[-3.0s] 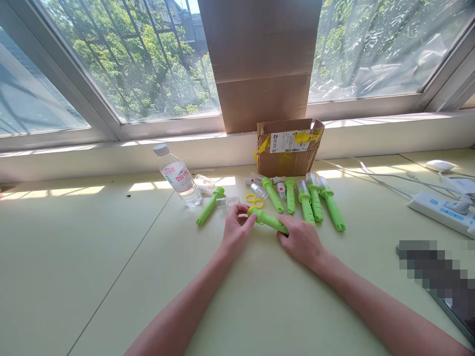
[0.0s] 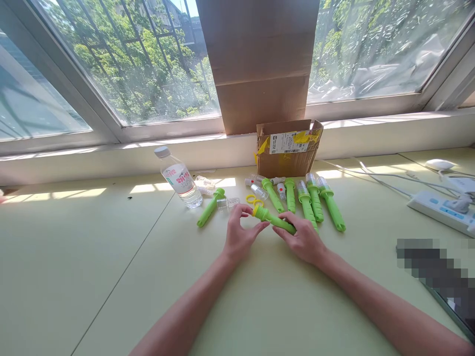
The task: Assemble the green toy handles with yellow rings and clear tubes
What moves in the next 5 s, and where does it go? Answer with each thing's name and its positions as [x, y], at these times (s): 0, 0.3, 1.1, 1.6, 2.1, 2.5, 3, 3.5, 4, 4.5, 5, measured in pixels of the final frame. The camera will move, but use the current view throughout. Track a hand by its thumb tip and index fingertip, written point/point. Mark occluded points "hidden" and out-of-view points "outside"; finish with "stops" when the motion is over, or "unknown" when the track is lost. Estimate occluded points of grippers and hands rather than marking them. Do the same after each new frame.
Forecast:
right hand: [277, 227]/[276, 222] [276, 227]/[274, 227] [277, 225]/[273, 227] [277, 222]/[281, 242] [272, 227]/[273, 229] [274, 226]/[273, 231] [277, 221]/[275, 231] [275, 229]/[278, 228] [277, 224]/[277, 231] [274, 224]/[277, 235] [274, 226]/[279, 240]

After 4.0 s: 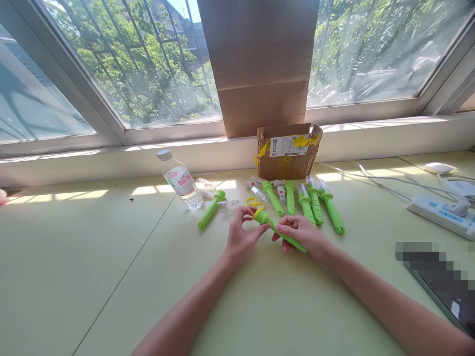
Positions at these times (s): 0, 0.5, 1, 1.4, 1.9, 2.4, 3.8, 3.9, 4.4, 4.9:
green toy handle: [281, 232] [279, 231] [279, 230] [279, 235] [282, 234] [283, 236] [262, 233] [259, 231] [254, 219] [266, 227]
yellow ring: [258, 213] [257, 213] [259, 213] [258, 214] [260, 213] [260, 214] [259, 203] [252, 201] [263, 202] [282, 216]
left hand: [268, 225]/[254, 219] [267, 224]/[254, 221] [268, 224]/[255, 219] [267, 222]/[254, 219] [269, 226]/[256, 219] [270, 226]/[258, 219] [266, 220]/[268, 218] [261, 216]/[261, 215] [265, 222]/[262, 213] [271, 230]/[272, 217]
right hand: [277, 227]/[277, 233] [274, 226]/[277, 237] [274, 228]/[279, 242] [275, 226]/[271, 239] [278, 223]/[273, 235] [276, 225]/[272, 237] [277, 223]/[271, 236] [277, 221]/[270, 233] [284, 216]/[273, 221] [288, 215]/[283, 234]

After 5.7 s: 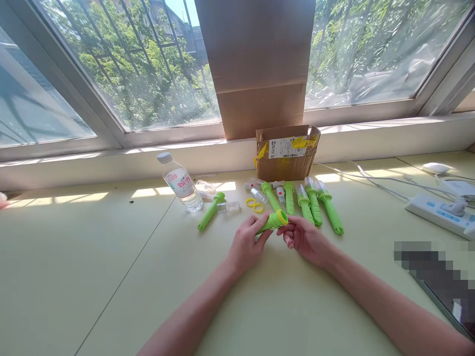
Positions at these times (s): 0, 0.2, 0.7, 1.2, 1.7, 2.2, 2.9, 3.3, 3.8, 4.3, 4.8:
left hand: [270, 230]/[272, 213] [270, 231]/[273, 214] [269, 230]/[272, 216] [269, 233]/[273, 213] [268, 232]/[273, 212] [269, 233]/[273, 212] [268, 231]/[270, 223] [268, 232]/[268, 225] [268, 233]/[266, 229] [270, 235]/[267, 231] [269, 234]/[269, 232]

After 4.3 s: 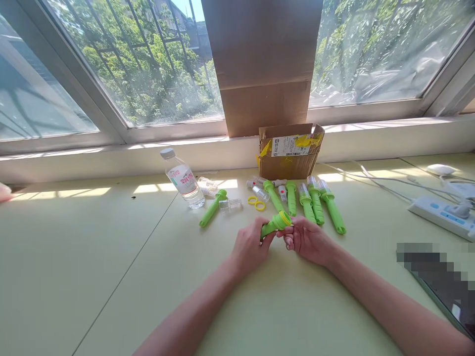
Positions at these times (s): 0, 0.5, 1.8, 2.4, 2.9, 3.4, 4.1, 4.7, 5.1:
left hand: [271, 233]/[268, 229] [271, 232]/[270, 230] [274, 233]/[268, 239] [277, 237]/[275, 234] [276, 234]/[276, 224] [275, 232]/[274, 219] [272, 232]/[275, 222] stops
right hand: [289, 220]/[284, 224] [289, 220]/[279, 218] [290, 224]/[280, 220] [290, 221]/[278, 218] [290, 223]/[279, 217] [289, 224]/[280, 217] [291, 221]/[282, 214] [290, 222]/[278, 212] [290, 221]/[276, 215]

